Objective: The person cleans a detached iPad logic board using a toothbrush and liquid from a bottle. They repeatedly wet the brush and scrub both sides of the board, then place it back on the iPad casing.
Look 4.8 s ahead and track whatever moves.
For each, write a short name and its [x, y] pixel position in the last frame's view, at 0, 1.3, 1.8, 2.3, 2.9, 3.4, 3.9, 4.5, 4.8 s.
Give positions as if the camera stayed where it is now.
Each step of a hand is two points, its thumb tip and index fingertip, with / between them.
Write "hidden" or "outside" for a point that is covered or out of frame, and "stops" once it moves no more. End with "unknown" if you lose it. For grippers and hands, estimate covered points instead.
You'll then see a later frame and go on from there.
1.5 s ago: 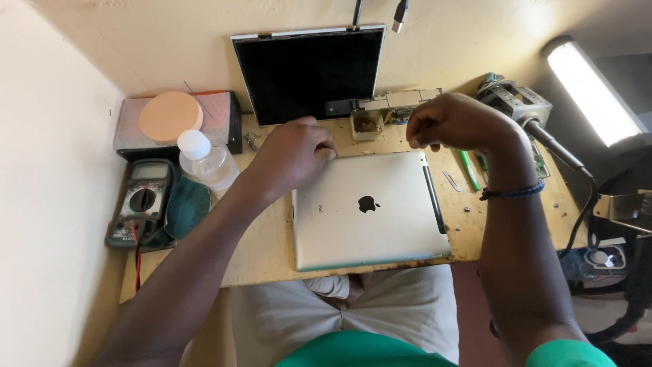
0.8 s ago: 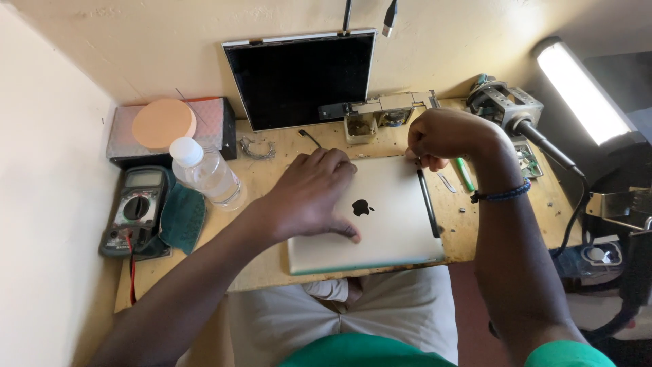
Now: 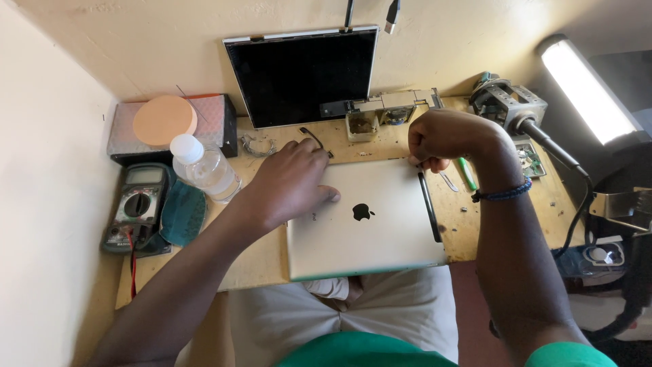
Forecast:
silver iPad back casing: [363, 217] [363, 216] [363, 216] [363, 216] [363, 216] [363, 216] [363, 216] [364, 214] [369, 195]
left hand: [332, 194]/[321, 166] [360, 275]/[373, 215] [349, 210]/[334, 165] [380, 269]/[379, 202] [386, 274]/[400, 210] [385, 261]/[400, 212] [400, 259]/[408, 218] [414, 260]/[419, 227] [423, 236]/[425, 208]
right hand: [417, 158]/[415, 160] [409, 147]/[417, 163] [413, 144]/[410, 150] [413, 144]/[409, 151] [391, 142]/[401, 154] [374, 140]/[380, 155] stops

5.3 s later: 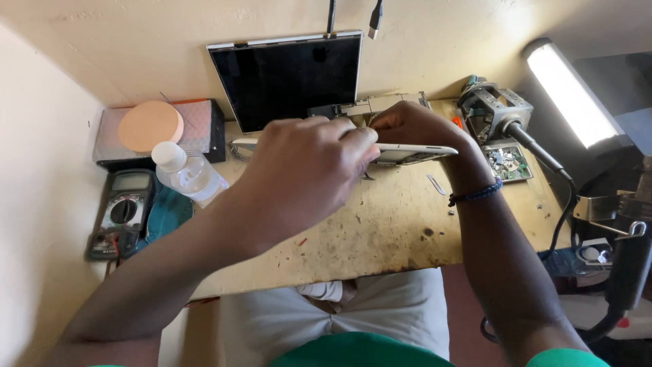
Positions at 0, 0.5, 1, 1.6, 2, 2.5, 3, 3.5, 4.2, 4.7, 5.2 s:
silver iPad back casing: [344, 156] [342, 148] [342, 138] [336, 137] [335, 143] [332, 146] [332, 145] [331, 146] [330, 147] [297, 113] [292, 97]
left hand: [372, 149]/[351, 159] [363, 141]/[365, 114] [347, 118]/[364, 88] [324, 128]/[315, 123] [316, 131]/[307, 138] [305, 133]/[303, 142] [310, 134]/[301, 139] [315, 138]/[306, 137] [307, 136]/[298, 143] [254, 92]/[238, 120] [243, 79]/[227, 97]
right hand: [369, 140]/[377, 152] [373, 129]/[364, 129] [472, 103]/[391, 110] [400, 130]/[392, 109] [393, 119]/[389, 103] [386, 112]/[388, 109] [375, 91]/[377, 90] [336, 120]/[344, 117] [368, 103]/[369, 113] [418, 73]/[413, 71] [385, 118]/[381, 121]

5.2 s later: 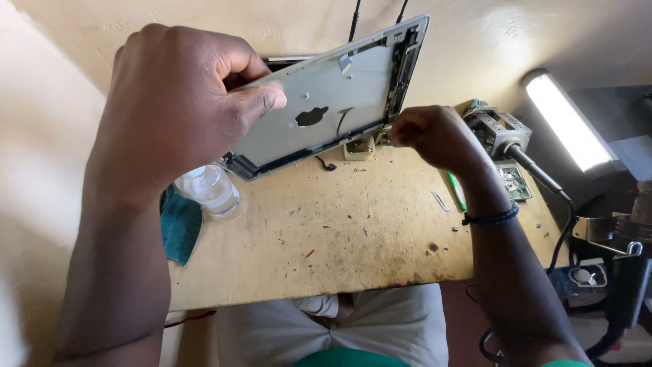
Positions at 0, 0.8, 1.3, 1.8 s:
silver iPad back casing: [315, 112] [323, 112] [327, 121] [338, 156]
left hand: [276, 94]/[260, 109] [284, 94]/[265, 108] [291, 106]/[272, 116] [306, 131]/[297, 143]
right hand: [395, 135]/[391, 139] [385, 149]/[378, 159] [395, 134]/[393, 149] [467, 66]/[463, 71]

